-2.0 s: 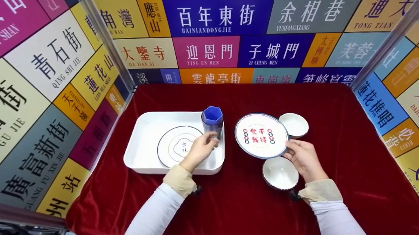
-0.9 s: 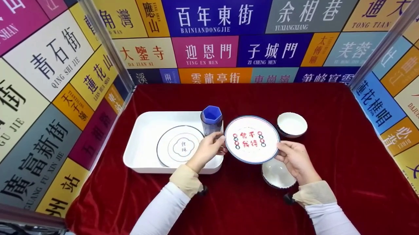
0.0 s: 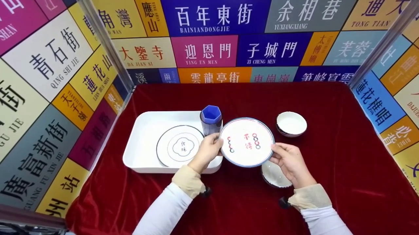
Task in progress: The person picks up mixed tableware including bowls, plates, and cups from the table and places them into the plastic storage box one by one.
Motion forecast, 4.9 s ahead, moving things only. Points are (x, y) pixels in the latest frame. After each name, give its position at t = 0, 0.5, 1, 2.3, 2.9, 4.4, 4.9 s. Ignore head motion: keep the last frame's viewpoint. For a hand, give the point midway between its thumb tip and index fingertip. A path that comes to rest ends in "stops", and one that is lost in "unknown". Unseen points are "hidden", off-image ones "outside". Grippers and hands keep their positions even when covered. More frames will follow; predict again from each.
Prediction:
blue-rimmed plate with red characters: (247, 142) (242, 142) (232, 139) (216, 133) (202, 131) (175, 141) (177, 143)
left hand: (228, 135) (222, 133) (214, 131) (195, 127) (181, 126) (160, 136) (162, 137)
right hand: (273, 142) (269, 142) (259, 142) (230, 150) (225, 150) stops

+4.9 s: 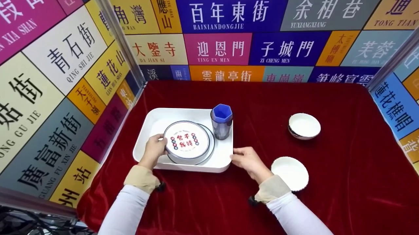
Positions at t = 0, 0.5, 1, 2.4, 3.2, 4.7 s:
left hand: (172, 134) (173, 136) (174, 139) (174, 142) (175, 140) (196, 140)

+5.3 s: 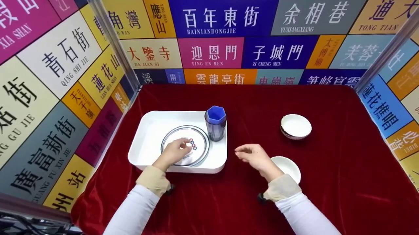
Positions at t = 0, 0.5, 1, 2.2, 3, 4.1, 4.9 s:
white scalloped bowl: (283, 172) (283, 172) (283, 172) (283, 172) (283, 173) (281, 173) (274, 165)
left hand: (195, 141) (198, 141) (203, 140) (212, 141) (216, 143) (221, 145) (225, 145)
right hand: (239, 149) (248, 146) (261, 145) (280, 150) (286, 158) (287, 162) (285, 156)

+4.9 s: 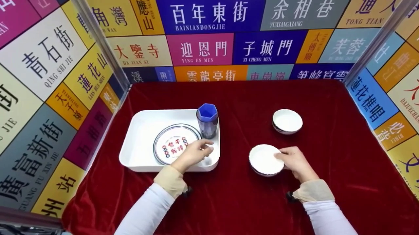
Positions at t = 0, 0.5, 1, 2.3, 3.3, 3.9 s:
white scalloped bowl: (266, 161) (259, 157) (252, 154) (239, 149) (233, 148) (226, 146)
left hand: (218, 143) (221, 143) (225, 142) (233, 141) (227, 139) (220, 137)
right hand: (277, 151) (273, 148) (266, 147) (253, 142) (247, 140) (244, 139)

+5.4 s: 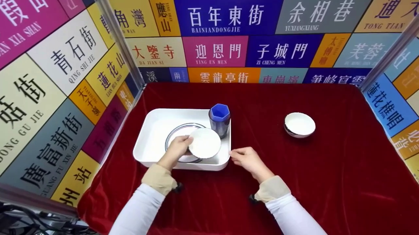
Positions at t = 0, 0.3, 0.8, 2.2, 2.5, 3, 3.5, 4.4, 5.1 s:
white scalloped bowl: (204, 144) (196, 141) (191, 141) stops
left hand: (199, 135) (192, 135) (185, 135) (185, 139) (185, 138) (183, 135) (184, 132) (193, 137) (197, 133)
right hand: (234, 149) (231, 149) (231, 151) (231, 151) (231, 151) (232, 150) (233, 150) (245, 145) (266, 138)

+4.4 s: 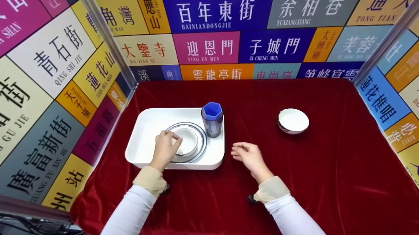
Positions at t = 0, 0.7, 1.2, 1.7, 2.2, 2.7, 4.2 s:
white scalloped bowl: (293, 121) (293, 121) (293, 121) (293, 121) (293, 121) (293, 121) (289, 130)
left hand: (185, 136) (189, 133) (194, 134) (197, 136) (199, 137) stops
right hand: (238, 143) (260, 136) (270, 133) (285, 131) (297, 129) (301, 127) (298, 135)

